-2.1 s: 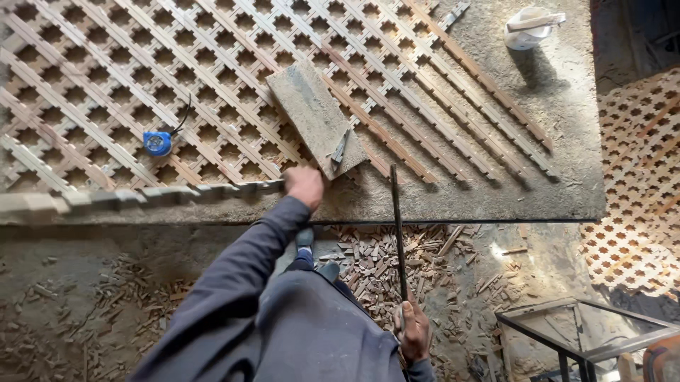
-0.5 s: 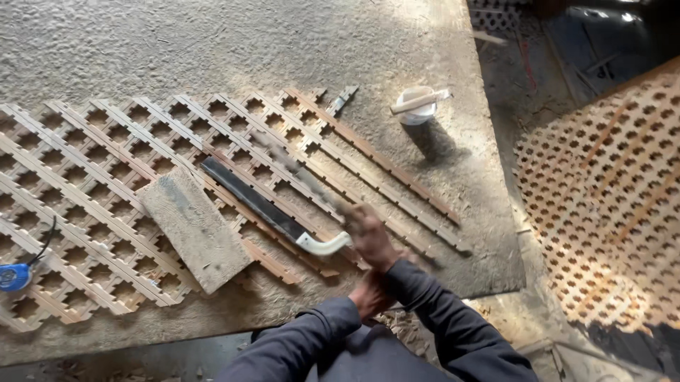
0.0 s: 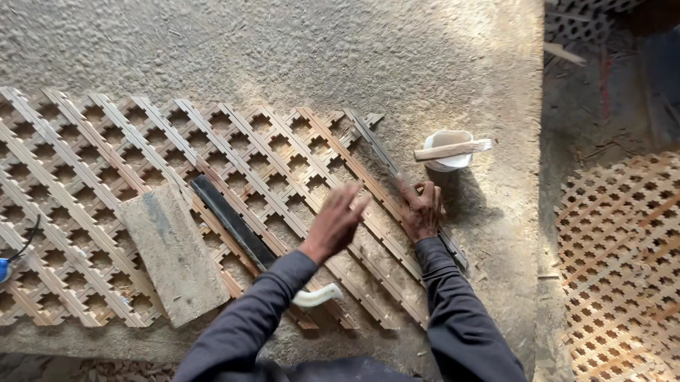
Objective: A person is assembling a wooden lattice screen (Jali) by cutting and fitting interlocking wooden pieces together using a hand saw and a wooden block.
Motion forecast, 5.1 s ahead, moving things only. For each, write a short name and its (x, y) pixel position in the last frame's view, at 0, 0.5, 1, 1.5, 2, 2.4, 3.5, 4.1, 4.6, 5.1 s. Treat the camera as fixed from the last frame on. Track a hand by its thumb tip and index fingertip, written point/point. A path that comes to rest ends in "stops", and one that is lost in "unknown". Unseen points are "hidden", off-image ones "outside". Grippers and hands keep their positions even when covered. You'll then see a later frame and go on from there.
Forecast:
grey notched wooden strip: (404, 187) (403, 178) (402, 177) (407, 181) (412, 181) (342, 122) stops
wooden block: (173, 253) (173, 253) (173, 253) (173, 253) (173, 253) (174, 246) (391, 189) (382, 173) (383, 179) (369, 147)
left hand: (359, 218)/(368, 198) (350, 154)/(349, 116) (348, 149)/(351, 118) (347, 149)/(351, 120) (348, 138)/(352, 115) (213, 232)/(136, 232) (350, 146)/(350, 115) (354, 145)/(354, 118) (349, 144)/(339, 115) (345, 147)/(328, 120)
right hand: (404, 190)/(399, 175) (403, 189)/(394, 172) (399, 182)/(394, 168) (387, 162)/(374, 143) (377, 166)/(376, 144) (380, 276)/(388, 252) (387, 177)/(391, 150) (374, 162)/(377, 124) (374, 161)/(375, 124) (358, 131)/(363, 104)

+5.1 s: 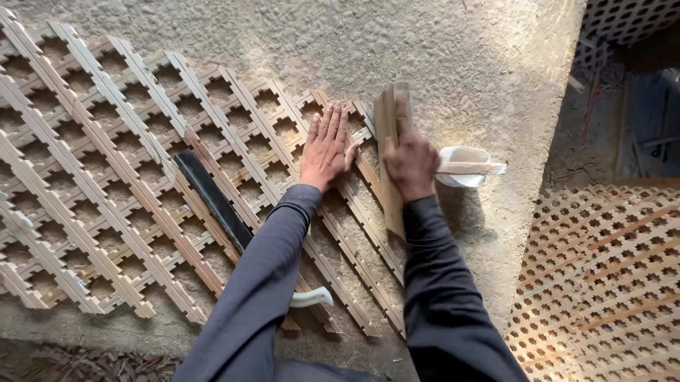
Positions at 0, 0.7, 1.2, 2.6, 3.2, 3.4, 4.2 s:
hand saw with white handle: (234, 231) (234, 231) (234, 231) (234, 231) (234, 231) (234, 231) (252, 227)
wooden block: (392, 159) (388, 165) (484, 302) (531, 274) (514, 269) (516, 273) (508, 327)
left hand: (359, 149)/(346, 115) (356, 145)/(343, 111) (371, 147)/(354, 132) (353, 122)/(353, 86) (316, 173)/(283, 137) (231, 226)/(183, 204) (99, 348)/(44, 349)
right hand: (385, 141)/(396, 112) (388, 147)/(400, 104) (499, 285)/(556, 257) (542, 254)/(574, 233) (524, 239)/(545, 231) (522, 236)/(549, 231) (290, 281)/(302, 269)

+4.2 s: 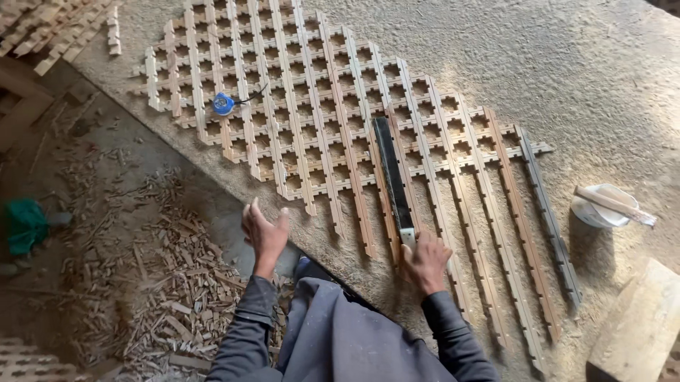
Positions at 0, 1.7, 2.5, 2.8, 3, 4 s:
hand saw with white handle: (396, 191) hidden (652, 327) stops
blue tape measure: (222, 104) (385, 296) (475, 348) outside (541, 379) (397, 188)
left hand: (288, 212)/(258, 199) (400, 298)/(396, 282) (379, 282)/(384, 274) (244, 187)/(239, 187) (207, 137)/(209, 143) (210, 293)/(217, 295)
right hand: (405, 249)/(418, 244) (535, 319)/(559, 302) (458, 341)/(451, 334) outside (522, 368)/(522, 370) (396, 181)/(398, 179)

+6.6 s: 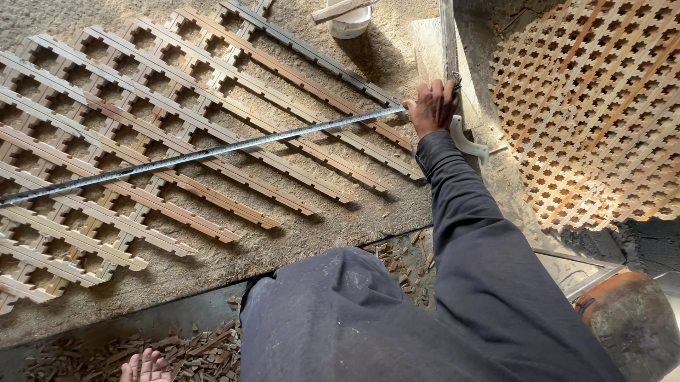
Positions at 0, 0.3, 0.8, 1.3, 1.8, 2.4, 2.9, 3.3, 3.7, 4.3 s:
blue tape measure: (425, 107) (425, 108) (424, 107) (423, 107) (424, 105) (350, 162) (347, 207) (348, 217) (347, 231) (326, 253)
right hand: (409, 103)/(421, 98) (405, 103)/(424, 99) (405, 103)/(424, 97) (404, 103)/(424, 98) (405, 101)/(424, 97) (334, 169)/(334, 175) (333, 213)/(337, 217) (335, 223)/(335, 224) (328, 235)/(336, 239) (313, 253)/(305, 248)

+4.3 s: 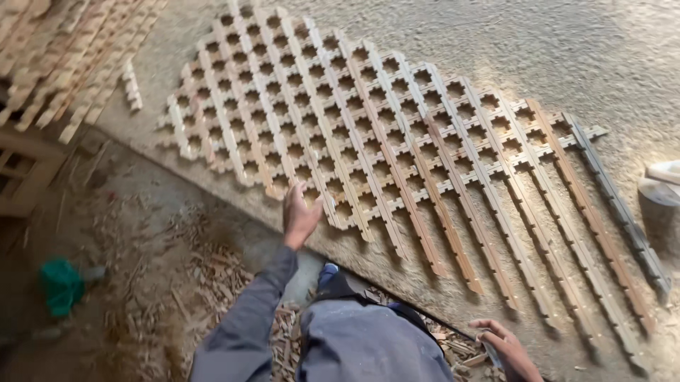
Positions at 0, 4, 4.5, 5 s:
grey notched wooden strip: (616, 204) (616, 204) (630, 186) outside
blue tape measure: (491, 348) outside outside outside
partly assembled wooden lattice panel: (372, 138) (341, 108) (343, 107) (362, 61)
left hand: (321, 197)/(307, 183) (394, 127)/(389, 89) (395, 122)/(390, 76) (373, 89)/(352, 33)
right hand: (479, 337)/(470, 326) outside outside (400, 370)/(383, 365)

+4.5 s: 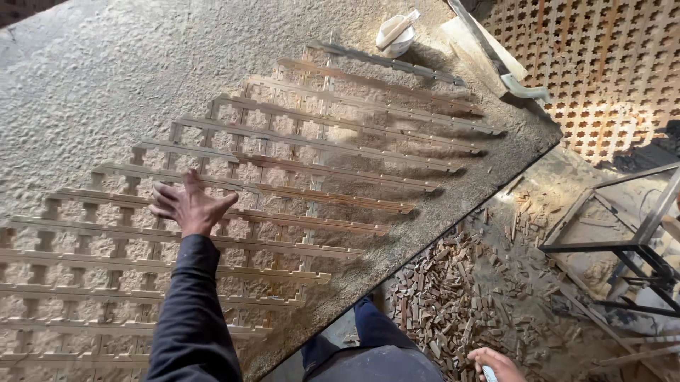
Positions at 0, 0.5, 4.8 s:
grey notched wooden strip: (391, 64) outside (339, 168)
blue tape measure: (488, 372) (464, 324) hidden
partly assembled wooden lattice panel: (191, 239) (164, 215) (125, 314)
left hand: (239, 196)/(190, 175) (199, 220)/(122, 207) (184, 364)/(201, 330)
right hand: (479, 352)/(469, 357) (451, 301)/(442, 313) unknown

